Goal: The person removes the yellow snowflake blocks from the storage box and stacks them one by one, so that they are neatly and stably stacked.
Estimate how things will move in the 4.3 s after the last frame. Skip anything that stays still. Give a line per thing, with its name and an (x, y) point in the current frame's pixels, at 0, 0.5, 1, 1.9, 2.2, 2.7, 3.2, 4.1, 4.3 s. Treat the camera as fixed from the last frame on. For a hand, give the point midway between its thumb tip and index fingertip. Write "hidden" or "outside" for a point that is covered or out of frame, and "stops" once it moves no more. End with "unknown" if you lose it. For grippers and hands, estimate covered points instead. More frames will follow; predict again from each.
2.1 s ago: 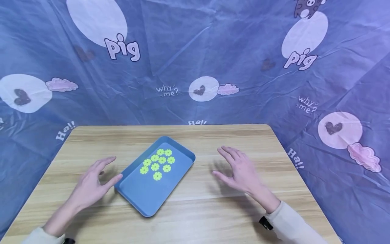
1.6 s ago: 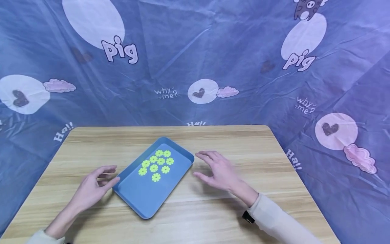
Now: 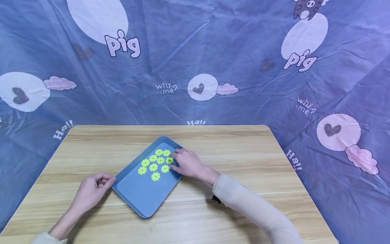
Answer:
yellow snowflake block: (169, 161) (169, 159) (169, 159) (169, 160) (168, 160) (169, 162) (172, 159) (194, 152) (199, 152)
right hand: (172, 163) (171, 162) (171, 162) (171, 161) (169, 161) (171, 162) (174, 159) (200, 153) (205, 152)

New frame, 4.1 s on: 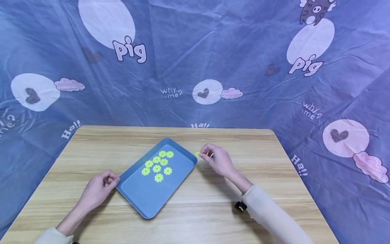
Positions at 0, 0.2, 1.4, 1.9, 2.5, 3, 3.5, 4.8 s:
yellow snowflake block: (198, 155) (203, 155) (210, 159) (212, 162) stops
right hand: (204, 156) (209, 155) (216, 158) (218, 161) (219, 162) (219, 161) (209, 159) (176, 156)

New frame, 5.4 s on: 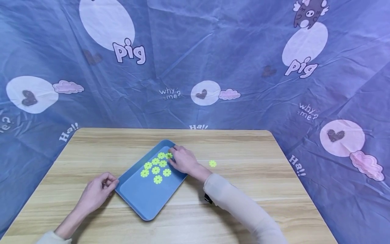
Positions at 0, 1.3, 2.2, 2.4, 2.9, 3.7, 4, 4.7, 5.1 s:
yellow snowflake block: (169, 156) (168, 157) (170, 160) (170, 161) (172, 160) (186, 161) (193, 161) (210, 160) (214, 161)
right hand: (171, 156) (168, 159) (170, 162) (171, 161) (174, 161) (190, 162) (197, 162) (215, 160) (221, 161)

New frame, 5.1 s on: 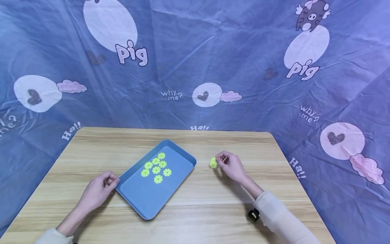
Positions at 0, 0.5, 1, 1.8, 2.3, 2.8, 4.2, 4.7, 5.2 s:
right hand: (221, 161) (221, 162) (219, 163) (219, 164) (219, 164) (219, 163) (183, 167) (173, 171) (170, 173)

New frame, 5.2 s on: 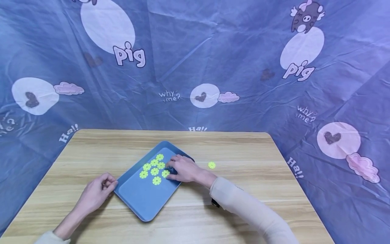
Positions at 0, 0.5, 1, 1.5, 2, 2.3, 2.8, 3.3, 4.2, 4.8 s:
yellow snowflake block: (166, 174) (166, 173) (166, 173) (165, 173) (167, 174) (168, 172) (175, 168) (185, 166) (203, 160) (212, 158)
right hand: (168, 174) (168, 174) (167, 175) (167, 173) (169, 173) (171, 172) (180, 167) (190, 165) (209, 159) (219, 158)

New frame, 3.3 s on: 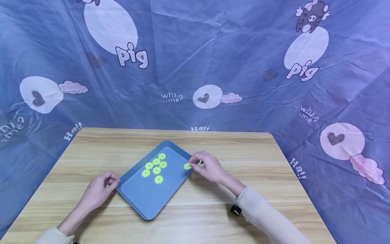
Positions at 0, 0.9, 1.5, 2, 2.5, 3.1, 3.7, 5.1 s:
yellow snowflake block: (187, 166) (205, 160) (214, 158) (215, 160) (215, 163) (214, 164) (215, 164) hidden
right hand: (192, 166) (211, 160) (221, 158) (222, 160) (221, 162) (221, 164) (221, 164) (209, 161)

